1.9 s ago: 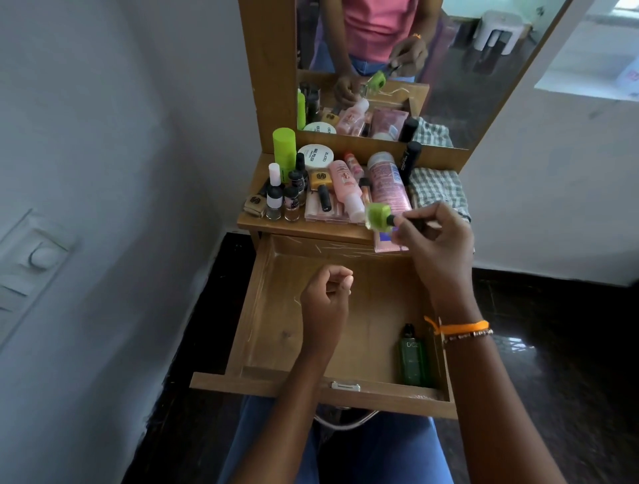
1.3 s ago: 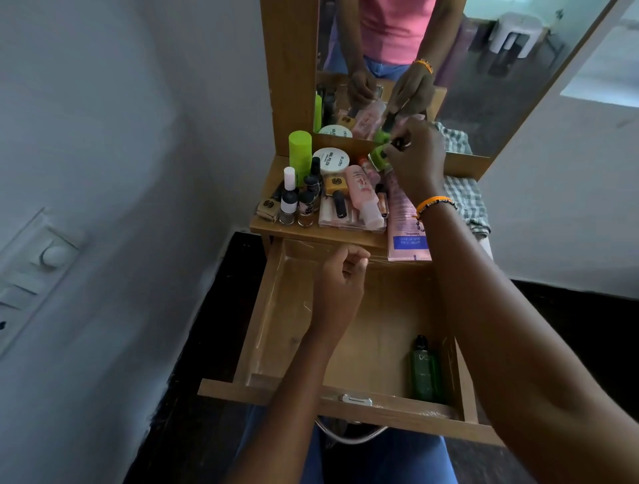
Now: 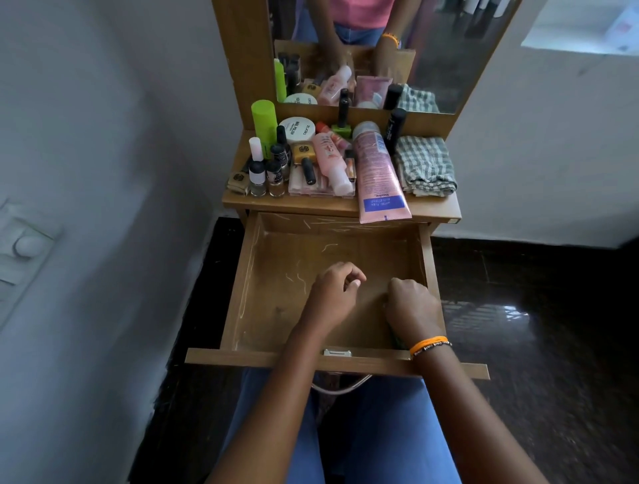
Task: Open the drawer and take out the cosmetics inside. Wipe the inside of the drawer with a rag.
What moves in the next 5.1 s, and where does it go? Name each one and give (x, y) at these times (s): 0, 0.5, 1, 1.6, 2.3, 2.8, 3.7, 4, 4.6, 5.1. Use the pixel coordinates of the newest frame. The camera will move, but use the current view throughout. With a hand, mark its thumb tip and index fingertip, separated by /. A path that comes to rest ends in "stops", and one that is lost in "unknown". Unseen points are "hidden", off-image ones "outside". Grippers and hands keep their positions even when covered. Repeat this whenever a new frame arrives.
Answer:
dark green bottle with black cap: (398, 340) (368, 315) (263, 132) (239, 117) (247, 127) stops
green and white checkered rag: (425, 166) (425, 166) (425, 166) (425, 166) (425, 166) (423, 162) (413, 280) (319, 275) (263, 282) (262, 270)
left hand: (356, 280)/(365, 280) (319, 258)/(328, 255) (255, 211)/(263, 201) (263, 225)/(273, 218) (295, 244)/(305, 241) (382, 318)/(382, 317) (359, 310)/(371, 315) (282, 303)/(293, 296) (218, 297)/(233, 293) (214, 296)/(231, 287)
right hand: (393, 292)/(392, 289) (363, 287)/(361, 283) (285, 110)/(280, 92) (242, 94)/(230, 91) (269, 97)/(265, 100) (424, 188)/(420, 163) (432, 296)/(430, 275) (337, 290)/(339, 277) (260, 280)/(269, 259) (256, 275)/(267, 254)

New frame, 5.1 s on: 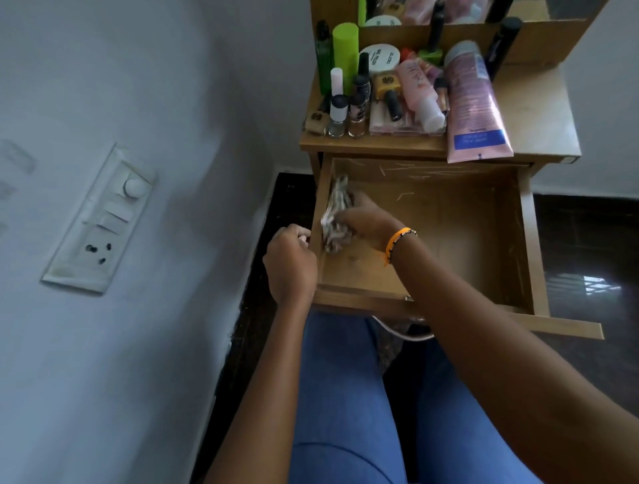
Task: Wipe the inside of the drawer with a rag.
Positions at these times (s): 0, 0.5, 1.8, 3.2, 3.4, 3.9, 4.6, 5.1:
green and white checkered rag: (336, 216) (338, 258) (363, 177) (407, 213) (350, 190) (360, 284) (414, 301) (494, 224)
left hand: (293, 238)/(307, 231) (304, 255)/(311, 241) (319, 254)/(318, 204) (319, 250)/(316, 209) (310, 241)/(309, 212) (316, 241)/(313, 214) (352, 259)/(369, 260) (364, 260)/(373, 274)
right hand: (331, 219)/(340, 201) (328, 251)/(335, 239) (348, 169)/(358, 178) (395, 228)/(401, 203) (343, 205)/(342, 182) (365, 281)/(347, 279) (370, 287)/(367, 288) (453, 243)/(451, 218)

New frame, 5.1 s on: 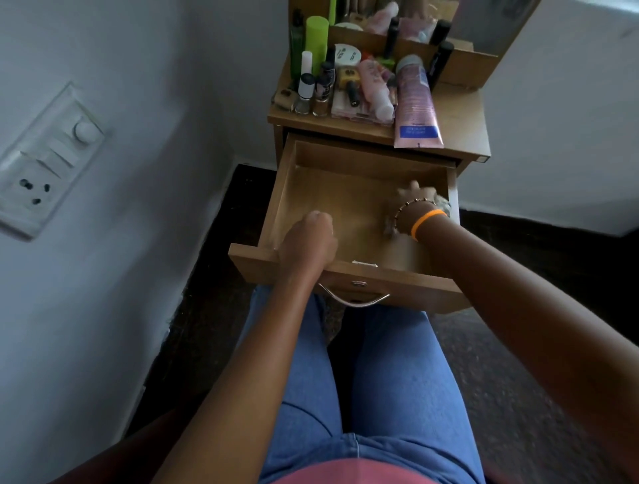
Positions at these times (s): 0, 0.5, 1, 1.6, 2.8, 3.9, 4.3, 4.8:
green and white checkered rag: (427, 205) (452, 187) (449, 230) (407, 231) (378, 253) (372, 242) (389, 261) (399, 209)
left hand: (319, 224)/(325, 237) (318, 224)/(327, 237) (314, 222)/(327, 237) (316, 221)/(326, 233) (309, 232)/(313, 231) (322, 288)/(287, 245) (350, 243)/(338, 230) (328, 227)/(320, 215)
right hand: (395, 222)/(395, 203) (416, 193)/(421, 185) (410, 248)/(413, 236) (403, 222)/(411, 216) (375, 241)/(361, 242) (364, 233)/(351, 229) (366, 254)/(359, 252) (404, 201)/(398, 191)

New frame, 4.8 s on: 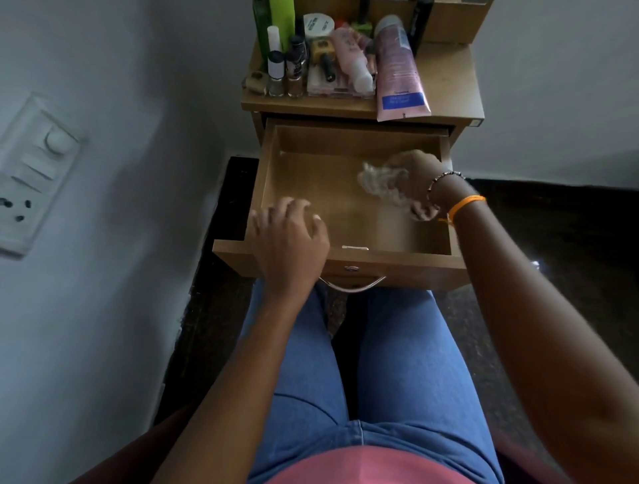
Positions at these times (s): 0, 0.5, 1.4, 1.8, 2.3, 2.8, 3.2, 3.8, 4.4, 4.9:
green and white checkered rag: (389, 187) (322, 147) (300, 176) (392, 155) (398, 244) (426, 236) (408, 172) (379, 188) (377, 197) (369, 226)
left hand: (313, 215)/(305, 202) (274, 212)/(248, 179) (287, 214)/(285, 190) (307, 214)/(321, 216) (308, 214)/(325, 219) (313, 212)/(326, 224) (313, 211)/(323, 224) (345, 169)/(367, 177) (355, 181)/(379, 186) (364, 162)/(369, 186)
right hand: (394, 178)/(387, 168) (315, 134)/(328, 147) (300, 173)/(290, 154) (377, 176)/(379, 164) (394, 241)/(388, 249) (413, 225)/(404, 219) (405, 196)/(402, 186) (391, 186)/(383, 163) (378, 183)/(377, 184) (371, 203)/(366, 194)

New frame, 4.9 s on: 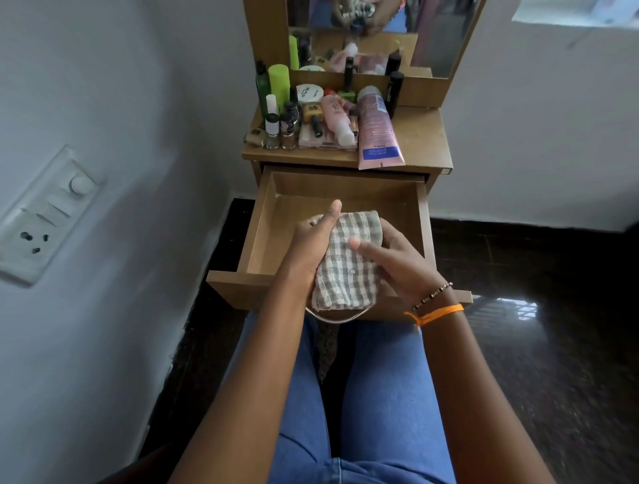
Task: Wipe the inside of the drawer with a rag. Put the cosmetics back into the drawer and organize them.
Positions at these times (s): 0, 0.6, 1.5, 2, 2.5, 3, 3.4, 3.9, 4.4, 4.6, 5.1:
green and white checkered rag: (348, 259) (437, 125) (420, 114) (425, 122) stops
large pink Vaseline lotion tube: (376, 129) (376, 129) (376, 129) (375, 126) (379, 119) (382, 170) (390, 216) (389, 224) (401, 220) (401, 219) (365, 207)
left hand: (343, 203)/(349, 224) (351, 244)/(358, 249) (363, 244)/(362, 253) (360, 243)/(359, 251) (354, 240)/(357, 249) (372, 211)/(393, 225) (379, 228)/(379, 238) (375, 258)/(370, 249) (372, 261)/(377, 225) (368, 256)/(379, 230) (326, 198)/(338, 191)
right hand: (348, 239)/(346, 231) (457, 105)/(469, 105) (419, 124)/(412, 114) (376, 171)/(373, 160) (387, 156)/(388, 158) (390, 225)/(394, 233) (380, 245)/(412, 242) (393, 258)/(387, 256) (386, 257)/(383, 253) (389, 255)/(386, 252) (358, 156)/(351, 143)

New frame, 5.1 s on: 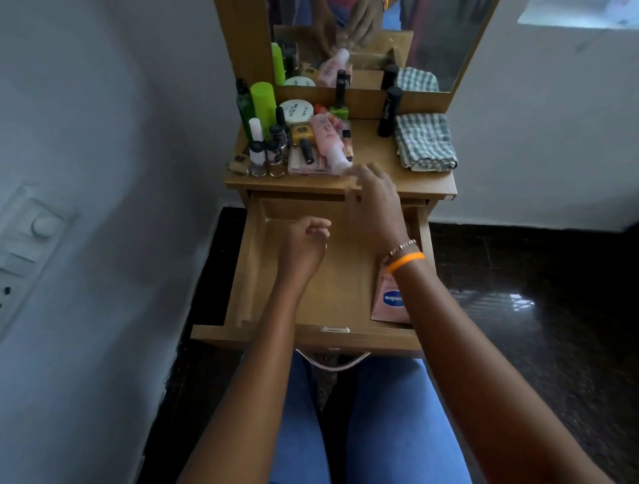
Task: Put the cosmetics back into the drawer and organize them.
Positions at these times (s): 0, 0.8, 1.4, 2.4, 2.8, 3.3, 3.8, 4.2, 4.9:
small pink bottle with pale cap: (329, 142) (354, 219) (314, 251) (317, 261) (332, 266) (325, 263) stops
small peach lip gloss vial with black cap: (347, 144) (347, 144) (347, 144) (347, 144) (347, 144) (347, 144) (358, 173) (304, 263) (287, 270)
left hand: (320, 232)/(333, 225) (316, 235)/(326, 232) (310, 261)/(312, 244) (304, 258)/(312, 240) (314, 267)/(323, 247) (309, 250)/(314, 238) (304, 247)/(311, 234) (271, 252)/(282, 239) (282, 262)/(288, 256)
right hand: (354, 190)/(346, 174) (367, 191)/(385, 178) (316, 264)/(319, 252) (333, 256)/(344, 247) (354, 274)/(355, 257) (352, 178)/(357, 175) (362, 177)/(377, 176) (307, 258)/(304, 248) (310, 160)/(320, 149)

